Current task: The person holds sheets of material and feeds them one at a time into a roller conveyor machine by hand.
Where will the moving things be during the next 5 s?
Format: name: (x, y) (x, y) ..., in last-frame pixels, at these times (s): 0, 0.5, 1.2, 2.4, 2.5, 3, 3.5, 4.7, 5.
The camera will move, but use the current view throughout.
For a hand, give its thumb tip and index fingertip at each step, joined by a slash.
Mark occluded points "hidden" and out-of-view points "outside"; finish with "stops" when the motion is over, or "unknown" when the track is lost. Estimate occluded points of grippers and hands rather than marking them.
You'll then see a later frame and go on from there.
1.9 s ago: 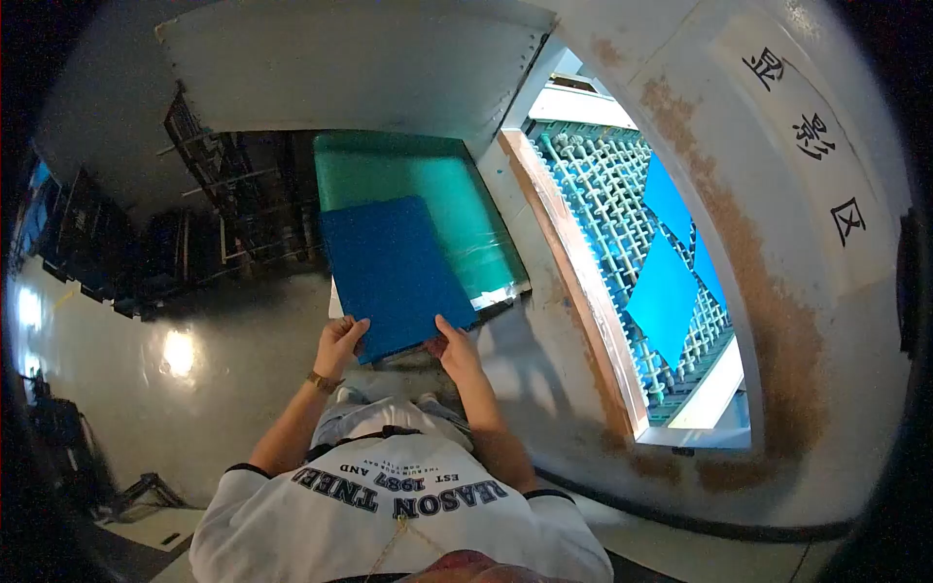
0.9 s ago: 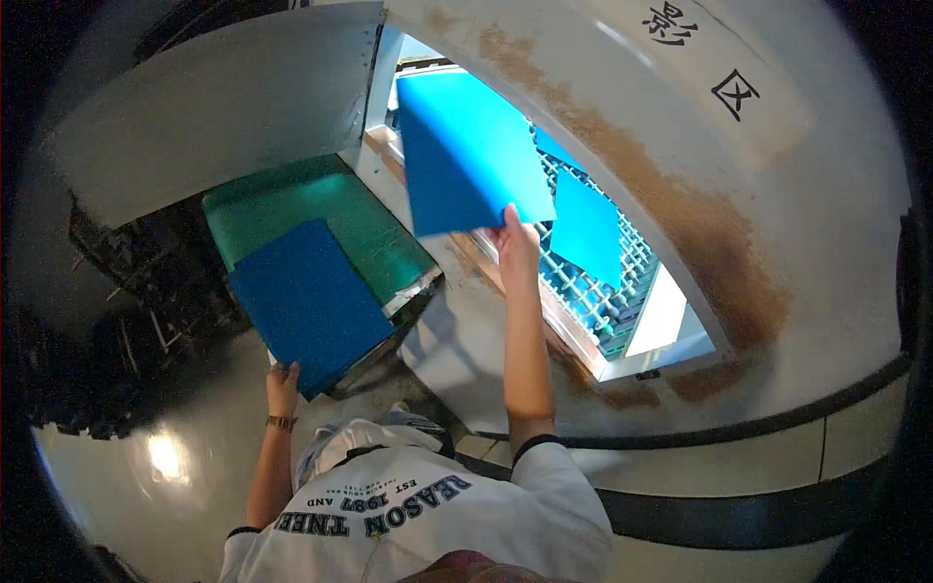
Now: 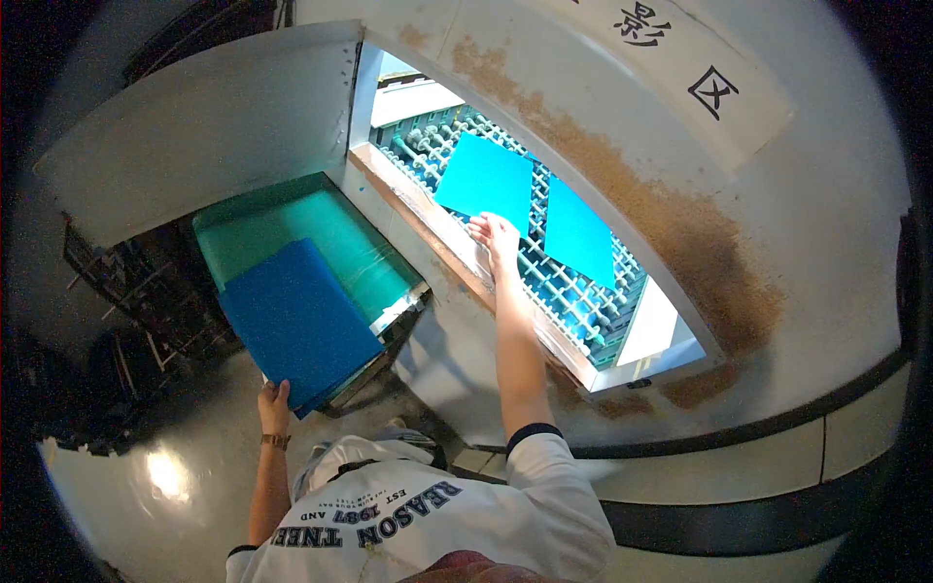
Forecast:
blue sheet: (299, 322) (295, 320) (407, 232) (478, 228) (479, 227) (480, 225) (480, 222) (497, 218) (541, 219)
left hand: (284, 381)/(282, 393) (282, 377)/(278, 368) (262, 380)/(264, 394) (278, 374)/(285, 386) (278, 373)/(284, 387) (279, 368)/(287, 379) stops
right hand: (489, 215)/(482, 214) (370, 415)/(363, 420) (487, 267)/(481, 255) (523, 259)/(517, 265) (523, 258)/(517, 266) (522, 257)/(516, 264) (523, 256)/(518, 260) (537, 251)/(537, 247) (566, 256)/(567, 256)

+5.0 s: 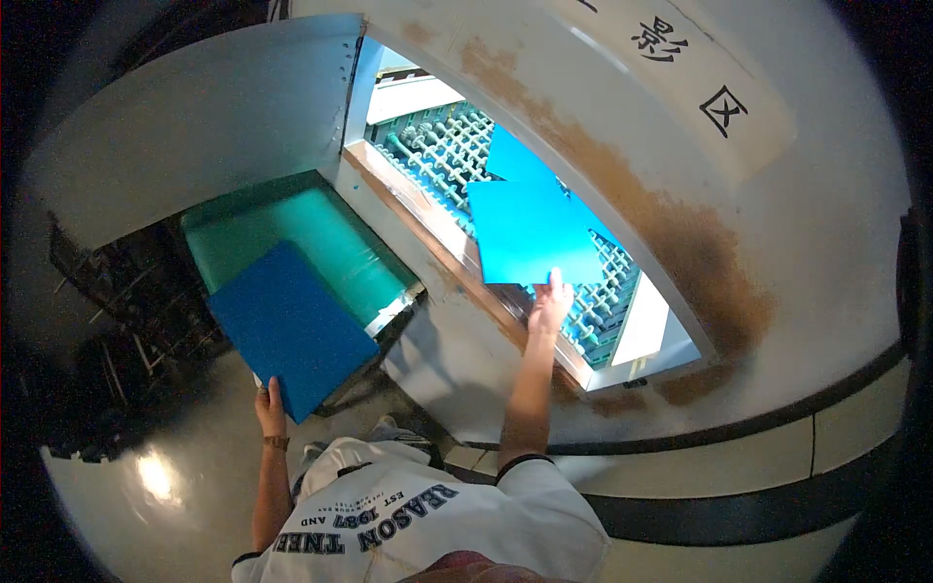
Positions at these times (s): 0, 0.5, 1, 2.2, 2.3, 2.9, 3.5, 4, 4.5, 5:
blue sheet: (531, 232) (552, 256) (549, 246) (551, 237) stops
blue sheet: (292, 326) (292, 326) (292, 326) (305, 324) (328, 306) (461, 182) (468, 182) (476, 176) stops
left hand: (272, 381)/(280, 390) (272, 379)/(279, 390) (268, 380)/(277, 392) (262, 373)/(276, 391) (264, 368)/(280, 387) (290, 373)/(294, 386) (292, 374)/(295, 387) (293, 375)/(294, 386) (280, 372)/(284, 390) (273, 394)/(275, 412)
right hand: (556, 271)/(557, 271) (579, 298)/(607, 306) (526, 285)/(542, 281) (359, 343)/(356, 328) (384, 325)/(382, 305) (491, 215)/(489, 209) (492, 213)/(484, 210) (492, 214)/(486, 211) (476, 213)/(468, 215) (468, 213)/(461, 215)

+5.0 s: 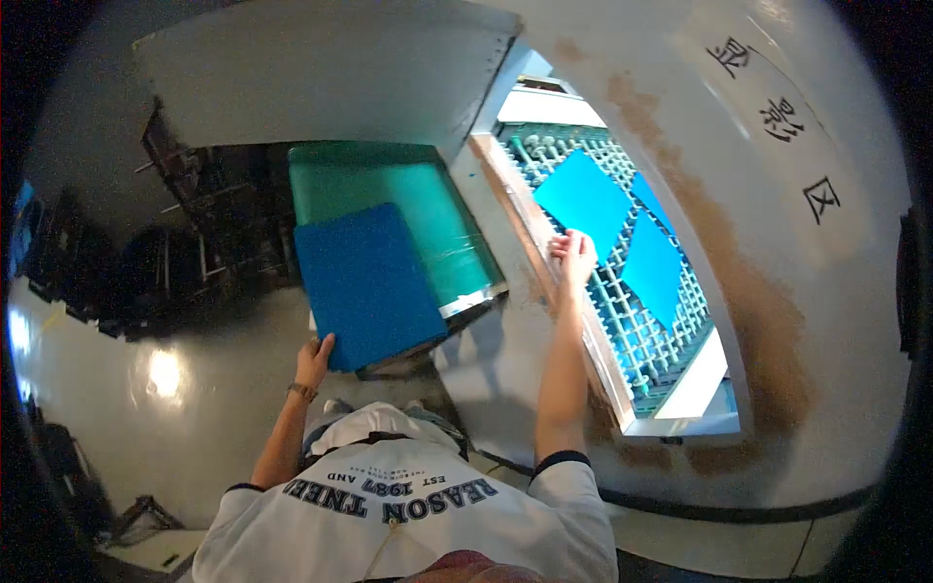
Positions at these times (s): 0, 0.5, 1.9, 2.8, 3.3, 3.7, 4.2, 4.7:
blue sheet: (367, 286) (370, 277) (589, 275) (593, 268) (625, 308) (626, 309) (637, 299) (650, 300)
left hand: (332, 337)/(326, 354) (335, 315)/(334, 331) (354, 317)/(355, 332) (354, 317)/(353, 331) (355, 317)/(354, 330) (356, 318)/(356, 330) (358, 318)/(357, 332) (314, 323)/(316, 345)
right hand: (576, 231)/(569, 231) (414, 359)/(391, 355) (622, 321)/(617, 313) (613, 321)/(616, 317) (647, 352)/(655, 352) (590, 342)/(613, 335) (605, 325)/(616, 324) (616, 327)/(617, 328)

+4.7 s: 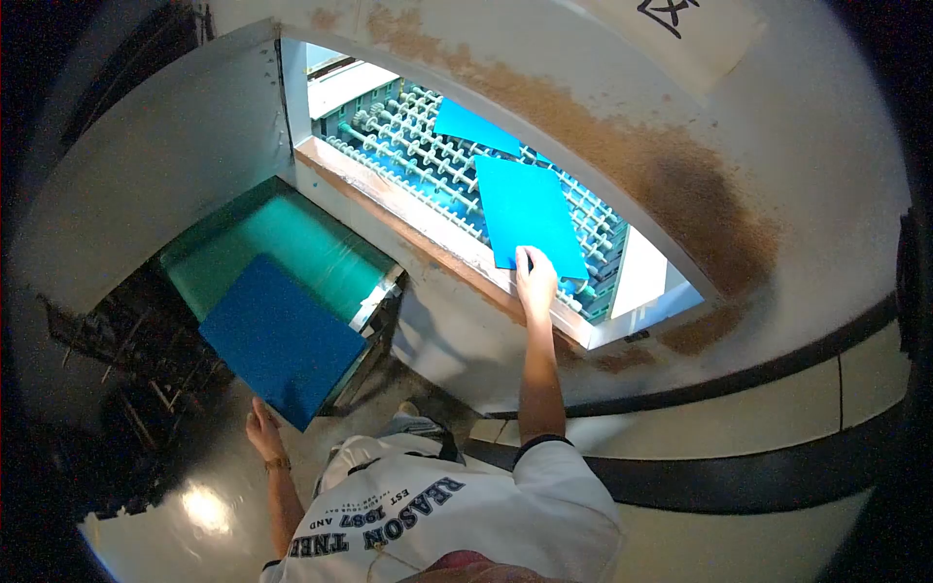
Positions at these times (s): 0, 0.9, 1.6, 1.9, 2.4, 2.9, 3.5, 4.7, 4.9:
blue sheet: (526, 216) (548, 177) stops
blue sheet: (280, 338) (286, 334) (416, 155) (418, 162) (418, 162) (424, 157) (449, 124) stops
blue sheet: hidden hidden (277, 340) (277, 340) (277, 340) (277, 340) (273, 336) (434, 203) (434, 204)
left hand: (255, 403)/(269, 420) (275, 392)/(281, 413) (287, 365)/(292, 382) (285, 366)/(291, 383) (284, 368)/(291, 385) (258, 406)/(268, 424) (250, 399)/(261, 418) (282, 372)/(286, 385) (283, 373)/(287, 387)
right hand: (521, 251)/(526, 250) (338, 354)/(333, 352) (445, 186)/(443, 182) (437, 195)/(431, 190) (426, 184)/(427, 185) (406, 202)/(424, 185) (380, 373)/(368, 373) (481, 222)/(481, 212) (480, 226)/(479, 216)

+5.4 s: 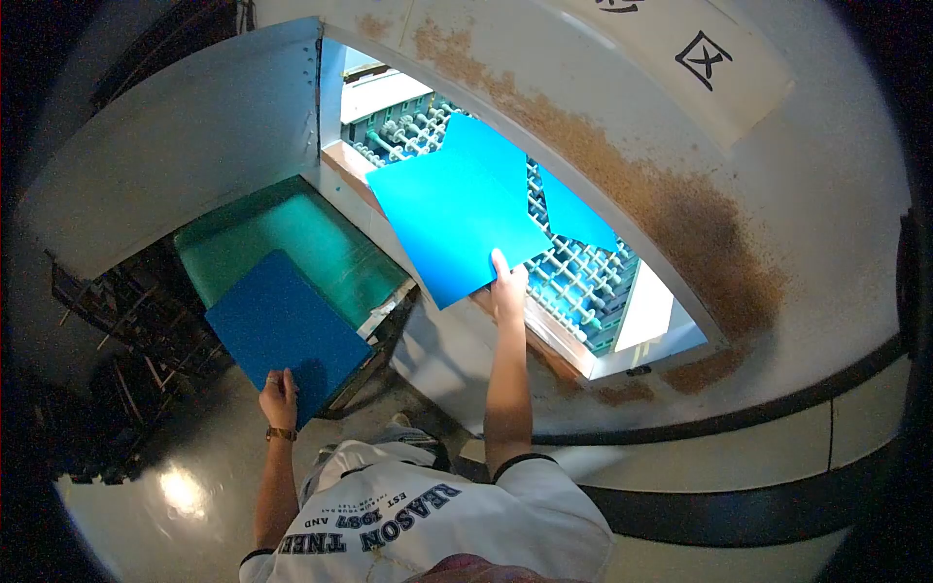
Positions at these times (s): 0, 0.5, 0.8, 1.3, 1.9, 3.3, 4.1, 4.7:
blue sheet: (455, 222) (455, 224) (452, 219) (451, 218) (452, 218) (524, 242) (541, 239) (540, 225)
left hand: (285, 372)/(287, 382) (285, 372)/(286, 382) (285, 372)/(287, 383) (286, 373)/(287, 382) (286, 373)/(288, 384) (284, 373)/(288, 381) (282, 406)/(284, 425) (263, 388)/(265, 404)
right hand: (495, 254)/(496, 247) (498, 251)/(497, 245) (492, 254)/(493, 248) (490, 253)/(488, 254) (489, 253)/(487, 251) (501, 288)/(516, 277) (514, 271)/(525, 271) (383, 367)/(370, 380)

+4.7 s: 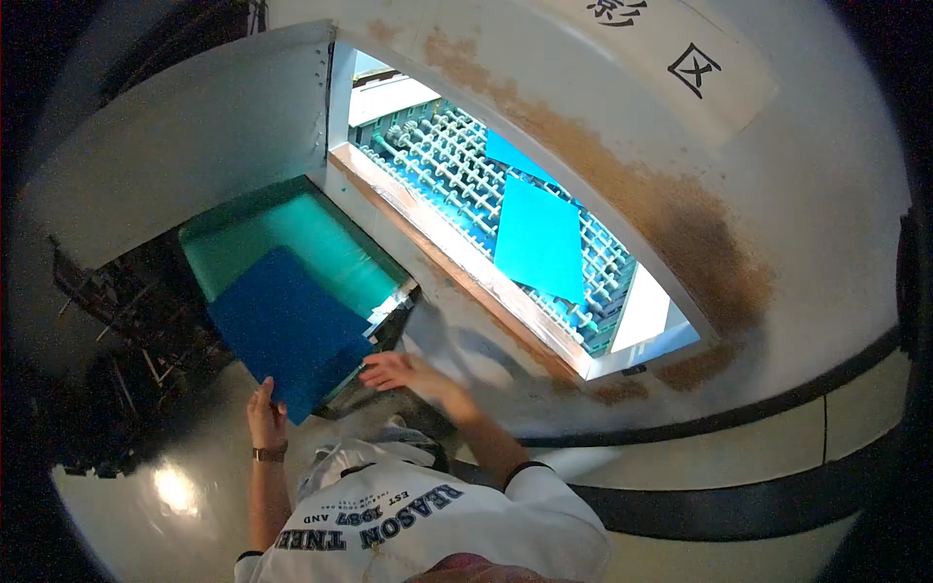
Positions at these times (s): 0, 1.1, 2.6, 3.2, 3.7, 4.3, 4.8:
blue sheet: (289, 324) (452, 178) (477, 162) stops
blue sheet: hidden (287, 329) (271, 331) (323, 292) (448, 218) stops
left hand: (264, 379)/(266, 395) (292, 371)/(299, 388) (257, 387)/(266, 402) (280, 378)/(286, 393) (282, 372)/(277, 353) (284, 364)/(275, 352) (284, 362)/(280, 356)
right hand: (385, 361)/(371, 374) (477, 212)/(472, 210) (418, 284)/(404, 292) (389, 315)/(384, 295) (500, 254)/(504, 249) stops

